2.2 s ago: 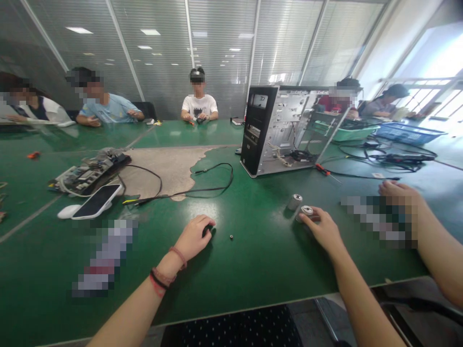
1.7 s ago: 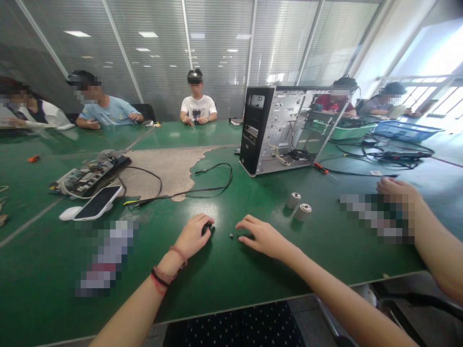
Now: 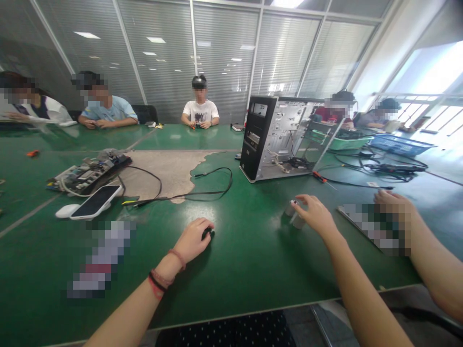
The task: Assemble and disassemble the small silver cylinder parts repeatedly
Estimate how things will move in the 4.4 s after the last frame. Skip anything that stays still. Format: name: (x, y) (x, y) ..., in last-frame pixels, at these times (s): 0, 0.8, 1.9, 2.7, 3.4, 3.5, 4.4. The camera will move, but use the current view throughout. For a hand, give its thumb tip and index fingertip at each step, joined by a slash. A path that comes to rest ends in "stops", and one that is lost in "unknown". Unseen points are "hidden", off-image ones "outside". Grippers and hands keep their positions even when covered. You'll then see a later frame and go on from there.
silver cylinder: (291, 207) (274, 200) (222, 237) (223, 231) stops
left hand: (208, 233)/(215, 231) (209, 233)/(215, 230) (220, 247)/(221, 237) (221, 246)/(217, 237) (216, 241)/(217, 238) (216, 240)/(217, 237) (205, 230)/(211, 229)
right hand: (294, 204)/(296, 199) (275, 203)/(273, 195) (223, 245)/(221, 229) (227, 238)/(224, 224) (224, 238)/(221, 228) (224, 238)/(221, 228) (226, 223)/(223, 223)

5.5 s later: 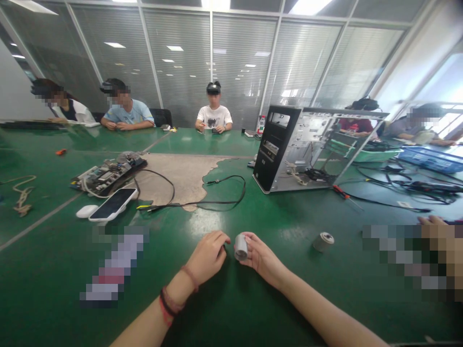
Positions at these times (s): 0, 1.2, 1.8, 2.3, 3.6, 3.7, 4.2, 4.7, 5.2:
silver cylinder: (241, 248) (239, 253) (239, 253) (239, 252) (239, 252) (239, 252) (239, 252) (248, 236) (312, 222)
left hand: (221, 249)/(231, 247) (236, 262)/(238, 252) (238, 260)/(243, 250) (238, 259)/(240, 252) (221, 244)/(225, 236) (220, 243)/(225, 237) (221, 241)/(226, 234) (222, 246)/(229, 236) (224, 248)/(231, 238)
right hand: (246, 238)/(243, 236) (241, 264)/(240, 243) (248, 262)/(246, 240) (248, 251)/(244, 246) (250, 260)/(247, 256) (252, 258)/(248, 255) (238, 264)/(238, 246) (249, 242)/(250, 229) (313, 221)/(313, 217)

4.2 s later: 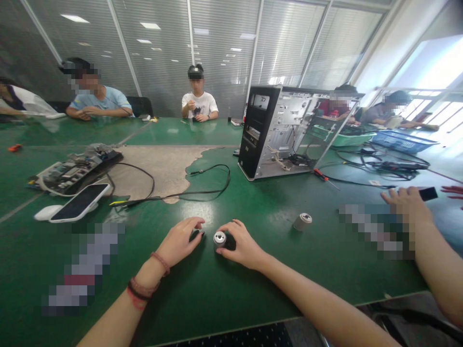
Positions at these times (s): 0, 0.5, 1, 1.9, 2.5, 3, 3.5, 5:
silver cylinder: (302, 222) (302, 222) (302, 222) (302, 222) (302, 222) (302, 222) (301, 224) (218, 235)
silver cylinder: (220, 241) (228, 225) (292, 206) stops
left hand: (201, 233)/(206, 224) (202, 237)/(209, 226) (204, 239)/(211, 229) (204, 237)/(210, 237) (204, 237)/(209, 239) (204, 239)/(211, 235) (204, 240)/(212, 235) (211, 231)/(210, 229)
right hand: (218, 253)/(218, 236) (228, 230)/(229, 217) (293, 205)/(293, 201) (250, 220)/(248, 219) (298, 200)/(296, 199) (304, 200)/(304, 195) (300, 225)/(308, 213) (223, 224)/(220, 226)

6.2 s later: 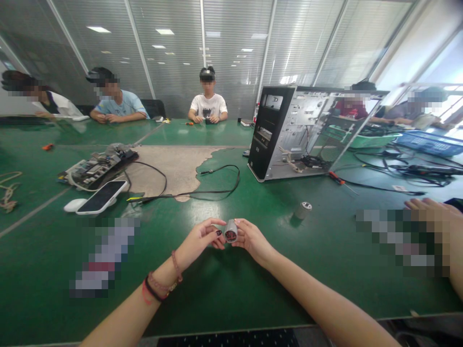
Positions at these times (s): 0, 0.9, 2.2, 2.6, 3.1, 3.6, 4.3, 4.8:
silver cylinder: (231, 231) (227, 239) (227, 235) (224, 232) (225, 238) stops
left hand: (223, 232)/(226, 226) (232, 249)/(229, 231) (223, 241)/(231, 230) (226, 242)/(228, 227) (225, 246)/(230, 234) stops
right hand: (235, 221)/(234, 224) (232, 236)/(222, 225) (240, 226)/(234, 221) (241, 225)/(236, 221) (238, 230)/(232, 228) (229, 240)/(224, 235) (230, 236)/(225, 235) (232, 232)/(228, 231)

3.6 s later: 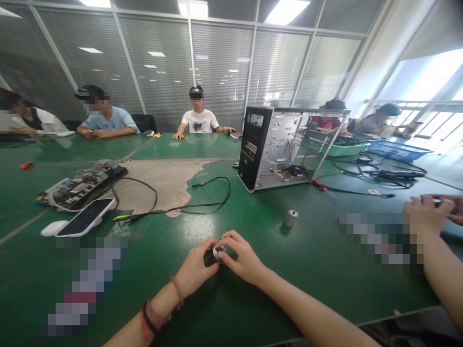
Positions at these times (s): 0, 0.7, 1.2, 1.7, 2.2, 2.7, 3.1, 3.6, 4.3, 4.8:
silver cylinder: (218, 254) (218, 254) (218, 254) (219, 253) (219, 255) (218, 256) (259, 227) (303, 238) stops
left hand: (217, 264)/(223, 251) (217, 262)/(224, 250) (217, 263)/(224, 251) (216, 263)/(222, 252) (213, 265)/(219, 254) (208, 257)/(214, 251) (208, 256)/(212, 253) stops
right hand: (221, 255)/(216, 250) (223, 251)/(217, 251) (224, 247)/(220, 246) (232, 258)/(229, 260) (232, 256)/(226, 243) (219, 266)/(216, 251) (259, 233)/(261, 224) (302, 239)/(307, 235) (230, 263)/(227, 263) (315, 227)/(313, 224)

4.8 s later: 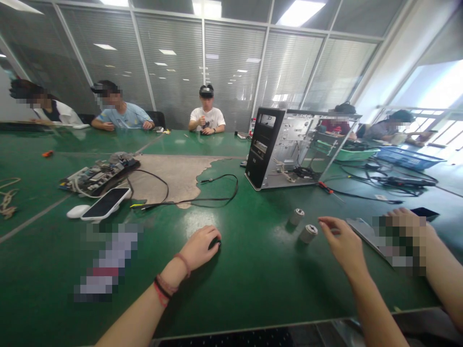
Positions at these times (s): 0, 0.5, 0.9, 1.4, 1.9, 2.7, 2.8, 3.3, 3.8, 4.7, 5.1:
silver cylinder: (297, 217) (297, 217) (297, 217) (296, 214) (258, 213) (235, 241) (234, 239) (233, 242) (233, 236) (237, 231) (237, 230)
left hand: (218, 244)/(221, 243) (218, 242)/(224, 238) (218, 243)/(223, 241) (218, 244)/(222, 242) (219, 241)/(225, 238) (234, 250)/(235, 241) (234, 249)/(235, 240) (235, 247)/(230, 242) (227, 232)/(225, 238) (230, 235)/(227, 242) (229, 235)/(226, 241)
right hand: (321, 223)/(318, 221) (315, 229)/(312, 228) (306, 216)/(308, 211) (296, 215)/(298, 213) (259, 219)/(259, 212) (238, 250)/(235, 226) (238, 249)/(238, 223) (235, 253)/(233, 229) (239, 232)/(234, 226) (243, 228)/(239, 222) (242, 231)/(241, 219)

